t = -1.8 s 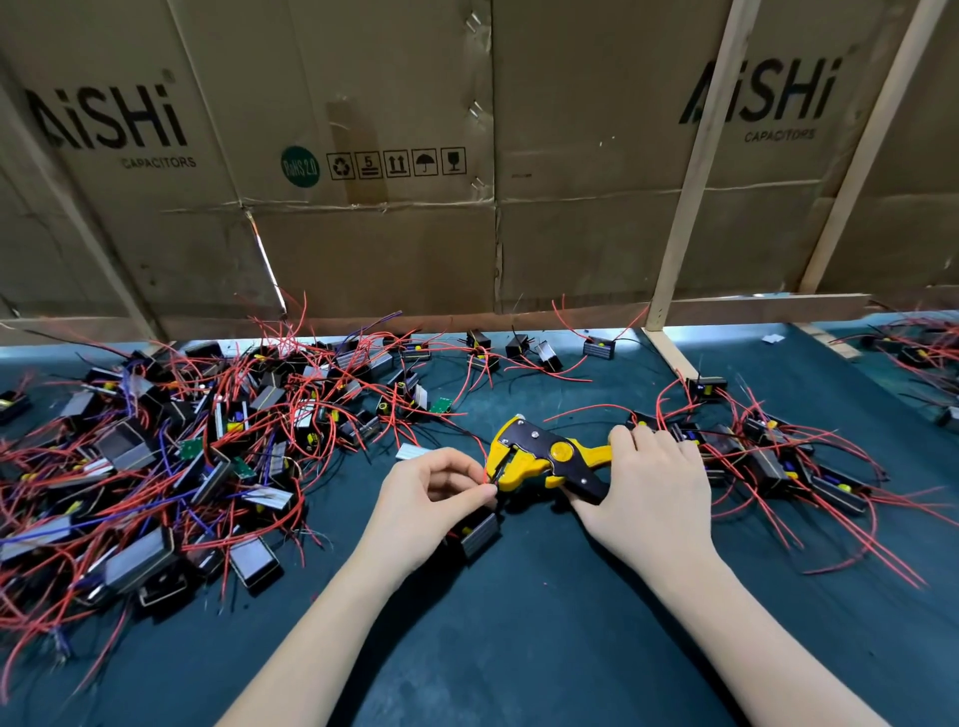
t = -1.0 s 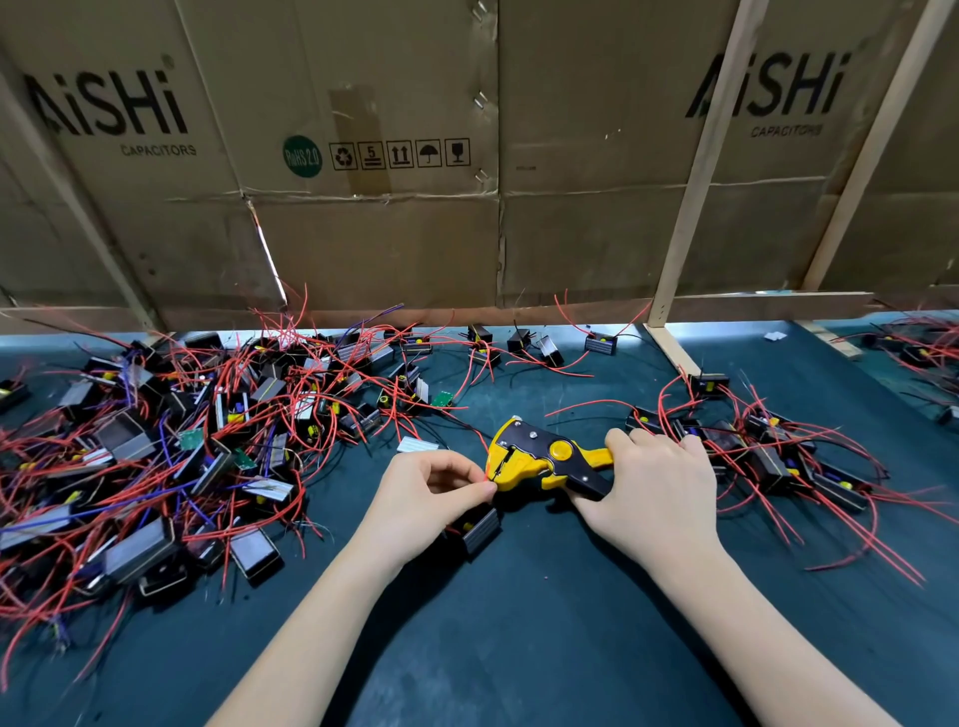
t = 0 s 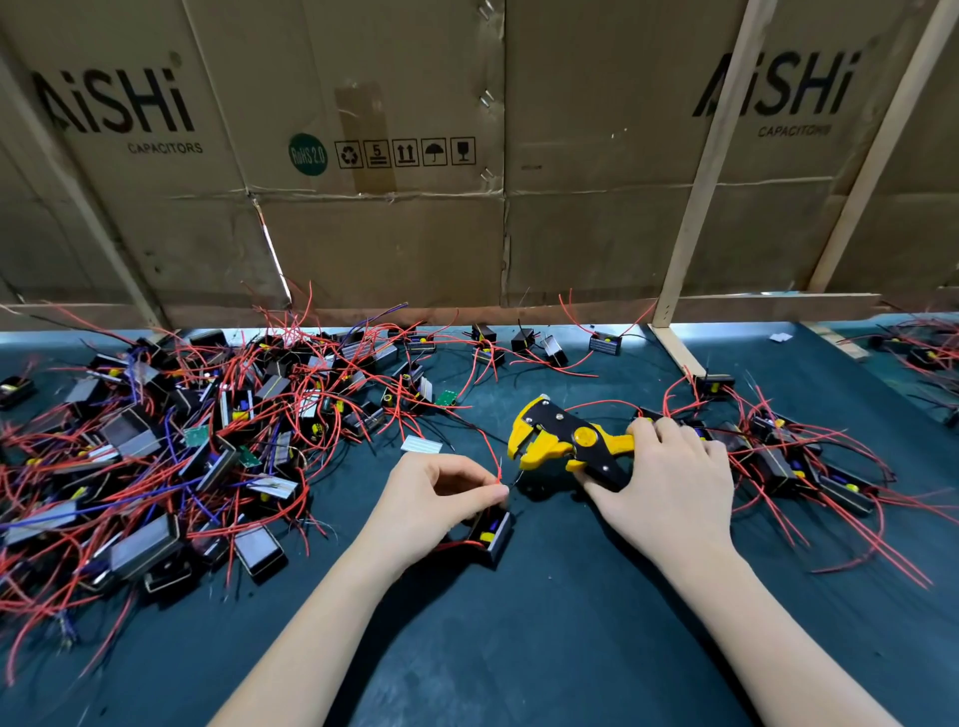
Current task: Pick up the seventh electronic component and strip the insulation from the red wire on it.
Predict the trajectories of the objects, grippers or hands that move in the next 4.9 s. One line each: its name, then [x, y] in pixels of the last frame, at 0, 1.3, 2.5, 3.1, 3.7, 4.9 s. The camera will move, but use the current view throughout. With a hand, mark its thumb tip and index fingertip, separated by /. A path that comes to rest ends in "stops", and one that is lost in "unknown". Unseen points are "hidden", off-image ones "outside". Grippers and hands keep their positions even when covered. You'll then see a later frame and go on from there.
yellow and black wire stripper: [571, 444] [557, 451] [625, 438] [621, 405] [624, 403] [607, 409]
black component with red wires: hidden hidden hidden [330, 430] [469, 481] [512, 521]
left hand: [504, 493]/[500, 496] [506, 496]/[504, 506] [347, 451]/[332, 420] [341, 416]/[349, 413] [418, 441]/[427, 439] [513, 480]/[499, 480]
right hand: [580, 474]/[640, 454] [570, 489]/[624, 478] [654, 480]/[693, 448] [622, 442]/[667, 423] [620, 438]/[665, 421] [603, 446]/[650, 428]

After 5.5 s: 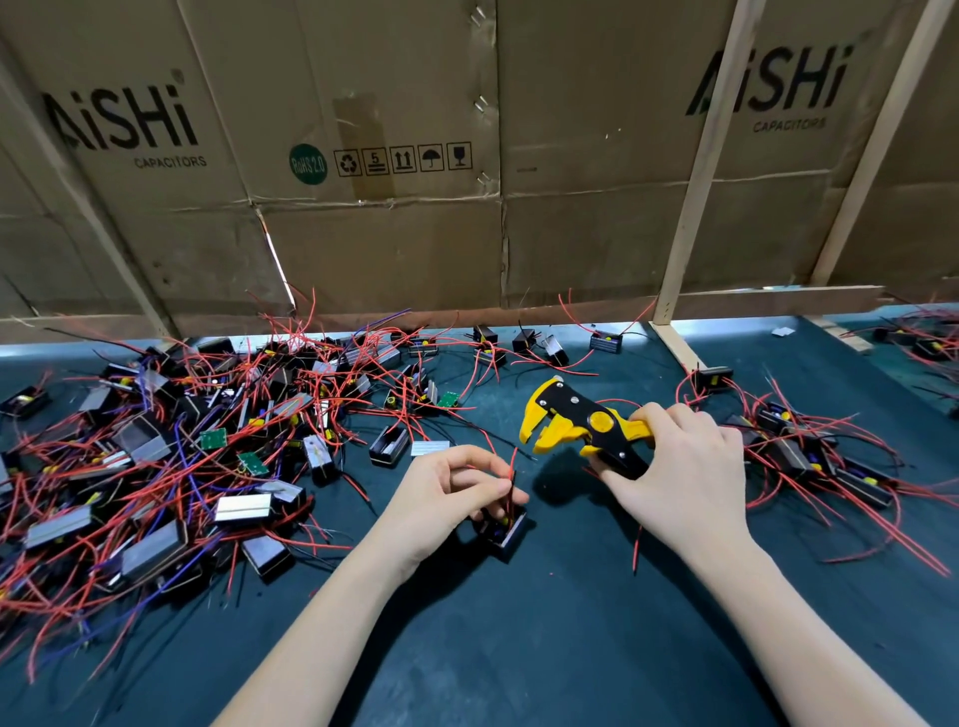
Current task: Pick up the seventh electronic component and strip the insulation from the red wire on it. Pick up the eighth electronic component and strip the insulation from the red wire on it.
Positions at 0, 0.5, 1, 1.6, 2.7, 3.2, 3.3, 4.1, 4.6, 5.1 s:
yellow and black wire stripper: [587, 423] [589, 424] [569, 432] [571, 433] [569, 437] [569, 440] [571, 437] [587, 427] [578, 437] [560, 448]
right hand: [595, 461]/[637, 432] [601, 465]/[642, 436] [582, 459]/[625, 439] [583, 473]/[633, 465] [580, 473]/[625, 446] [583, 480]/[637, 480] [584, 479]/[641, 485] [590, 459]/[638, 436] [585, 472]/[631, 447] [569, 482]/[616, 456]

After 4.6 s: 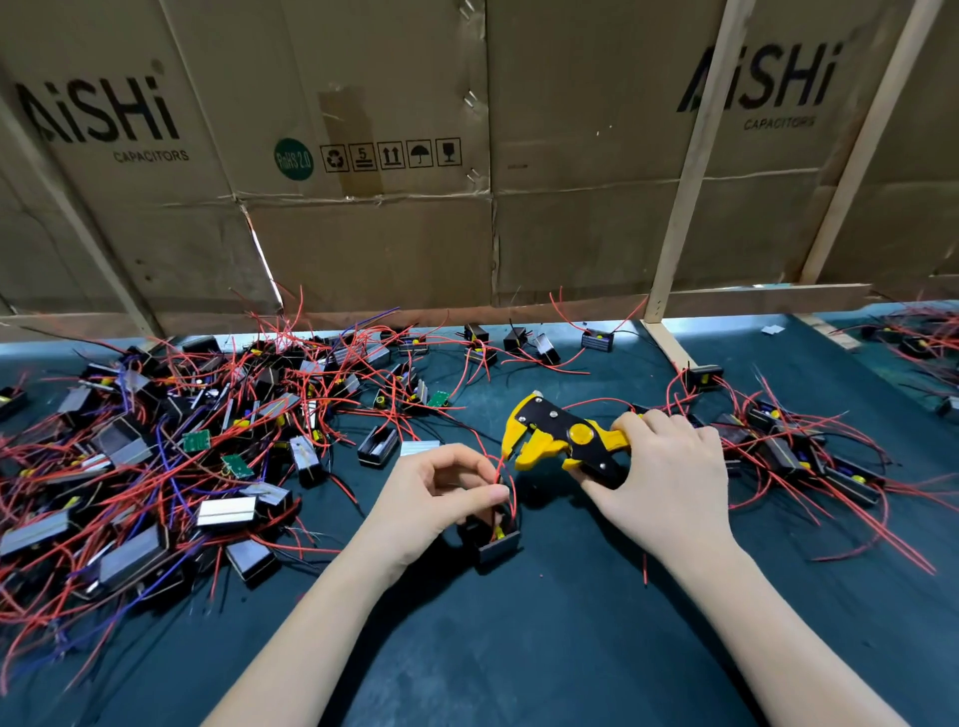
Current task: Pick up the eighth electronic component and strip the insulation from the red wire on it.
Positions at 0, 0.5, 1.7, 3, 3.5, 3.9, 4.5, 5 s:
yellow and black wire stripper: [568, 436] [550, 447] [611, 391] [641, 385] [637, 391] [599, 404] [638, 396] [632, 396]
black component with red wires: [306, 457] [306, 457] [306, 457] [315, 435] [460, 507] [456, 510] [452, 503] [452, 502]
left hand: [504, 495]/[492, 487] [501, 497]/[484, 491] [492, 489]/[482, 488] [334, 435]/[318, 399] [443, 496]/[460, 469] [451, 455]/[426, 469] [492, 498]/[481, 496] [491, 497]/[506, 495]
right hand: [576, 472]/[621, 447] [559, 482]/[606, 455] [590, 414]/[628, 425] [618, 408]/[645, 439] [600, 420]/[590, 424] [567, 448]/[584, 465] [617, 425]/[590, 408] [603, 446]/[591, 469]

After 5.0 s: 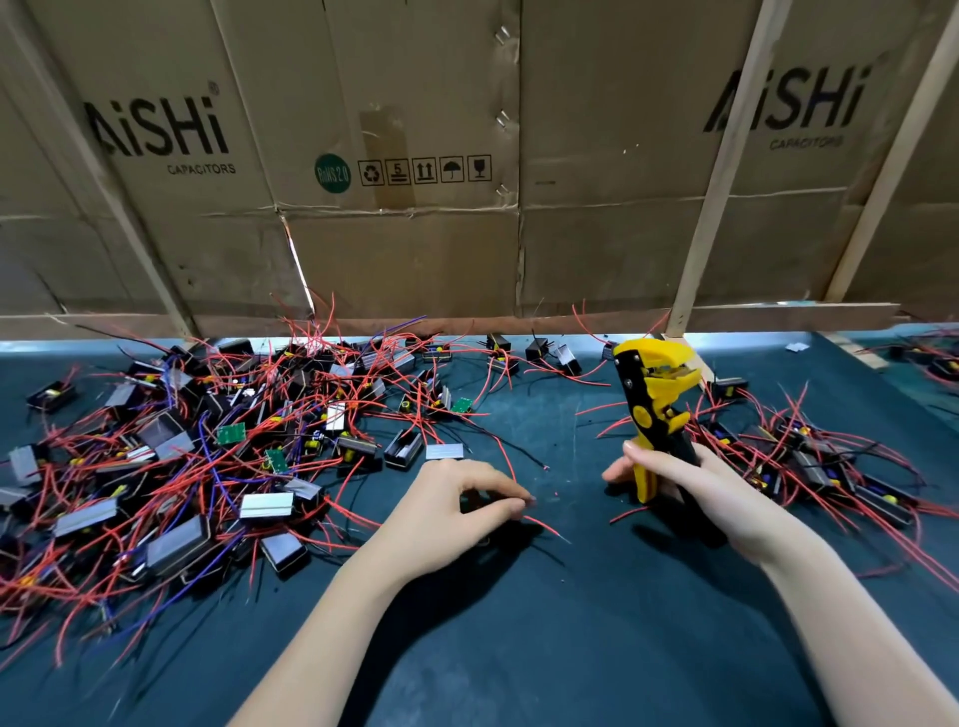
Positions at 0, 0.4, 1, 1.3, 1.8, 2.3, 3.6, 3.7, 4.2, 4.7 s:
yellow and black wire stripper: [656, 408] [607, 434] [578, 446] [578, 452] [574, 462] [581, 455] [586, 447] [586, 448] [583, 451] [609, 428]
black component with red wires: [477, 505] [481, 528] [487, 539] [488, 543] [485, 547] [487, 548] [487, 552] [491, 558] [496, 567] [493, 570]
left hand: [515, 501]/[529, 500] [508, 479]/[509, 484] [510, 483]/[515, 495] [511, 488]/[515, 502] [505, 493]/[511, 505] [532, 526]/[524, 511] [512, 476]/[512, 493] [513, 478]/[514, 496] [519, 483]/[517, 501] [524, 544]/[490, 502]
right hand: [627, 455]/[614, 478] [601, 460]/[648, 468] [601, 486]/[644, 455] [598, 490]/[639, 471] [581, 493]/[630, 487] [583, 483]/[636, 483] [596, 486]/[649, 464] [595, 486]/[647, 468] [594, 480]/[642, 489] [612, 458]/[667, 449]

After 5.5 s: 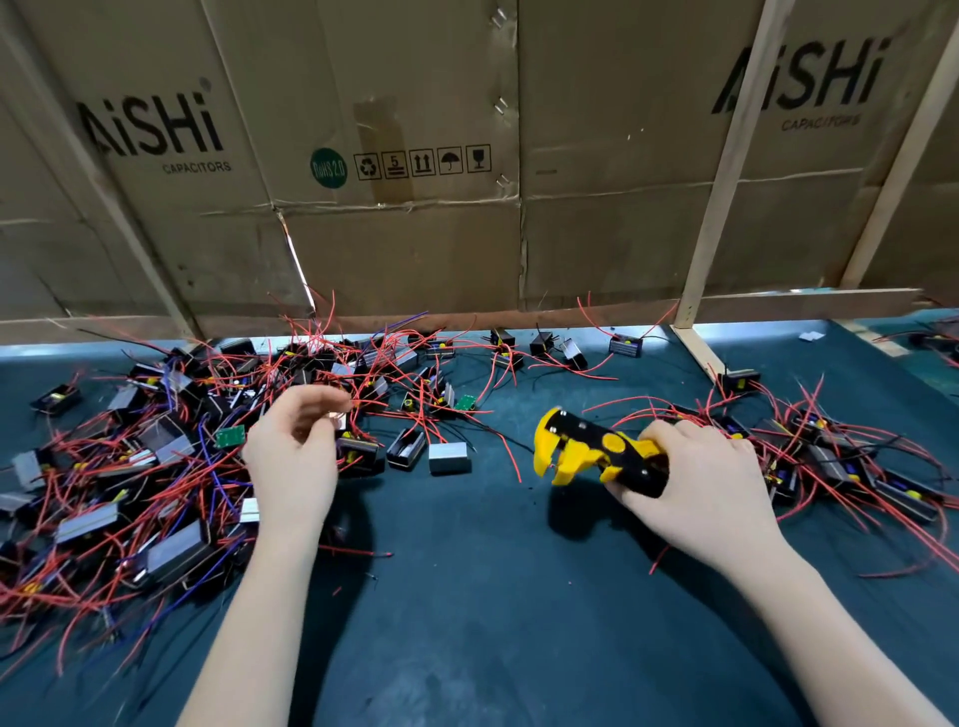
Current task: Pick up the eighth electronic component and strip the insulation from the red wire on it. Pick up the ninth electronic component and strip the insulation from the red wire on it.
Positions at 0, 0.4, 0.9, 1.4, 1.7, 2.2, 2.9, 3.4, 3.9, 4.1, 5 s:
yellow and black wire stripper: [599, 451] [639, 442] [646, 403] [659, 400] [659, 401] [657, 399] [658, 398] [658, 399] [659, 399] [659, 399] [616, 423]
black component with red wires: hidden hidden hidden hidden hidden hidden [313, 425] [300, 363] [534, 528] [540, 534] [542, 561]
black component with red and black wires: [250, 513] [250, 513] [250, 513] hidden hidden hidden [291, 526] [378, 540] stops
left hand: [324, 433]/[350, 401] [356, 453]/[360, 432] [393, 455]/[390, 426] [270, 445]/[248, 415] [286, 435]/[258, 445] [313, 461]/[314, 455] [325, 420]/[317, 390] [295, 371]/[276, 365] [527, 517]/[526, 506] [529, 522]/[539, 495] [543, 534]/[534, 504]
right hand: [609, 482]/[644, 459] [674, 482]/[700, 437] [610, 431]/[607, 455] [627, 422]/[616, 449] [627, 421]/[615, 450] [622, 422]/[613, 448] [623, 423]/[615, 450] [622, 423]/[613, 448] [624, 424]/[616, 446] [622, 425]/[612, 445] [605, 453]/[641, 448]

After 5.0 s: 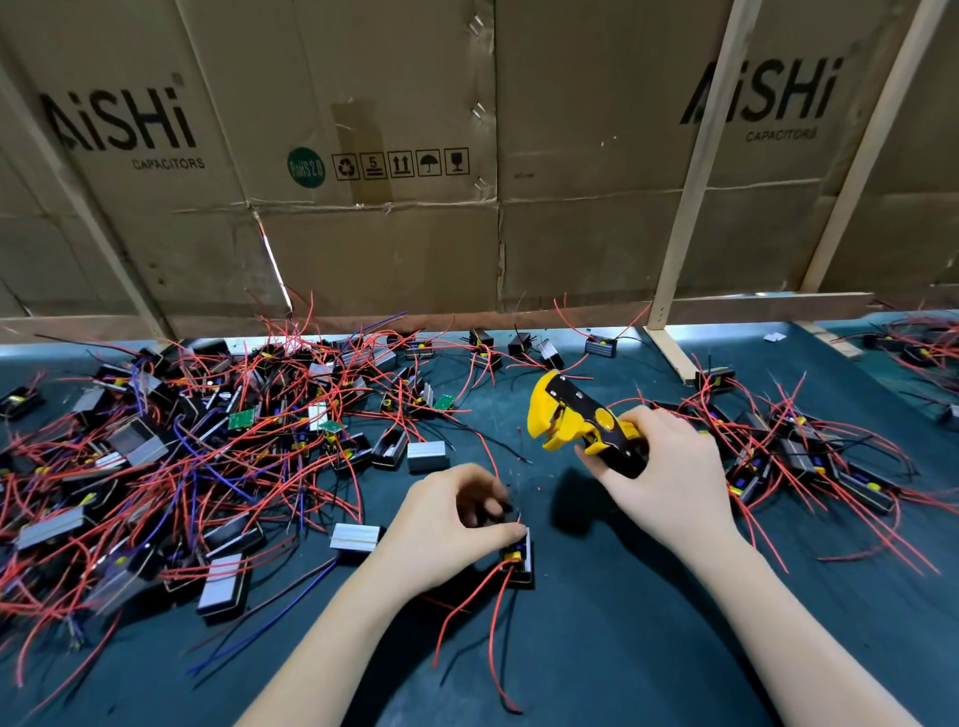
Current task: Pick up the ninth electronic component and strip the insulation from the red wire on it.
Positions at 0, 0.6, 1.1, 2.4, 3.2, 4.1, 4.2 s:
yellow and black wire stripper: [590, 420] [606, 421] [608, 420] [608, 421] [610, 421] [575, 432] [576, 434]
black component with red wires: [518, 555] [509, 532] [525, 536] [418, 352] stops
black component with red and black wires: [355, 540] [355, 540] [355, 540] [496, 517] [472, 529] [469, 556] [470, 558]
left hand: [520, 529]/[511, 500] [501, 504]/[506, 510] [517, 560]/[515, 512] [493, 545]/[491, 488] [475, 473]/[478, 483] [490, 462]/[492, 473] [490, 463]/[491, 473]
right hand: [580, 449]/[614, 444] [606, 452]/[650, 438] [609, 450]/[649, 437] [610, 451]/[650, 437] [610, 450]/[651, 437] [591, 480]/[633, 452] [590, 478]/[632, 452]

